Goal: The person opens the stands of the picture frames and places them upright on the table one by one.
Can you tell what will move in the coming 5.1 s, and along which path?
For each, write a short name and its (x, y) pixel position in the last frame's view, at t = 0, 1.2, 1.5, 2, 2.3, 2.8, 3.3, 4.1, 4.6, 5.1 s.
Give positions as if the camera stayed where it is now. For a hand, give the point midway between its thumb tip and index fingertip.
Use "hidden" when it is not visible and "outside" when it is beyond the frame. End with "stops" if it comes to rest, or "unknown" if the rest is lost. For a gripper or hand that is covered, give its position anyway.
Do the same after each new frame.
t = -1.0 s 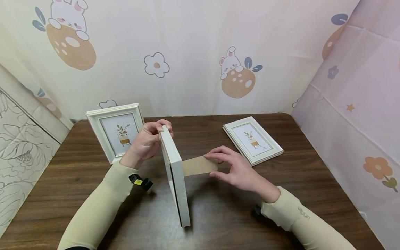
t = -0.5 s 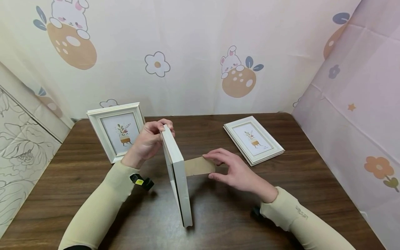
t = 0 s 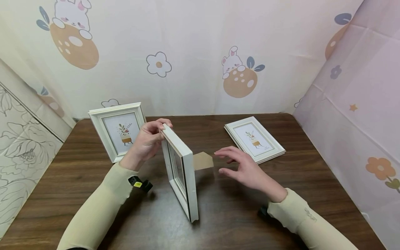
white picture frame with pink flower photo: (179, 174) (189, 149) (189, 140) (188, 134) (189, 133) (188, 131) stops
left hand: (170, 133) (175, 120) (177, 116) (178, 111) (180, 110) (180, 107) (179, 106) (178, 104) (179, 105) (183, 120)
right hand: (223, 164) (246, 155) (243, 160) (240, 166) (239, 168) (239, 168) (240, 168) (241, 168) (244, 165) (250, 155)

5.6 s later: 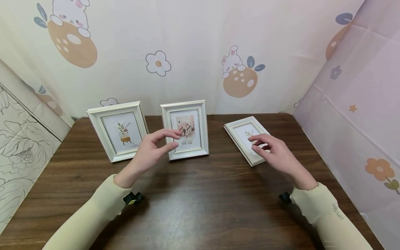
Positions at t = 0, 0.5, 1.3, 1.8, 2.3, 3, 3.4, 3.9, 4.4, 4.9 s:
left hand: (184, 142) (184, 159) (171, 168) (166, 173) (177, 180) (177, 180) (172, 175) (164, 170) (158, 167) (156, 165)
right hand: (257, 144) (265, 131) (263, 119) (261, 116) (256, 118) (260, 117) (264, 117) stops

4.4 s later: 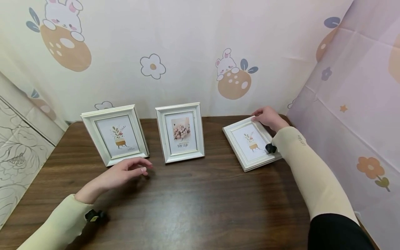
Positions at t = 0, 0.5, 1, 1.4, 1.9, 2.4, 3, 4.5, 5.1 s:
white picture frame with potted plant print: (251, 142) (253, 144) (254, 145) (256, 144) (255, 146) (252, 147) (249, 147) (251, 163) (249, 169)
left hand: (154, 169) (152, 168) (146, 162) (138, 154) (147, 160) (158, 167) (162, 176) (170, 172) (202, 183)
right hand: (259, 117) (260, 119) (261, 118) (265, 116) (269, 117) (268, 117) (271, 117) (277, 121) (269, 125)

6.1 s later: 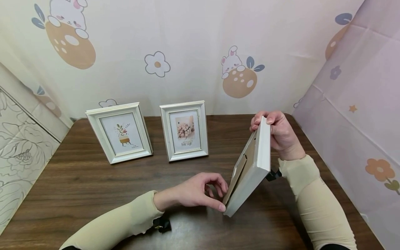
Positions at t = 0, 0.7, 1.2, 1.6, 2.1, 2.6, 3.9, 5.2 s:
white picture frame with potted plant print: (249, 167) (250, 169) (252, 171) (252, 173) (254, 173) (258, 171) (255, 144) (258, 128)
left hand: (231, 201) (228, 199) (223, 196) (219, 193) (218, 191) (208, 188) (183, 177) (183, 177)
right hand: (274, 126) (275, 129) (275, 131) (274, 133) (276, 133) (282, 131) (291, 118) (292, 109)

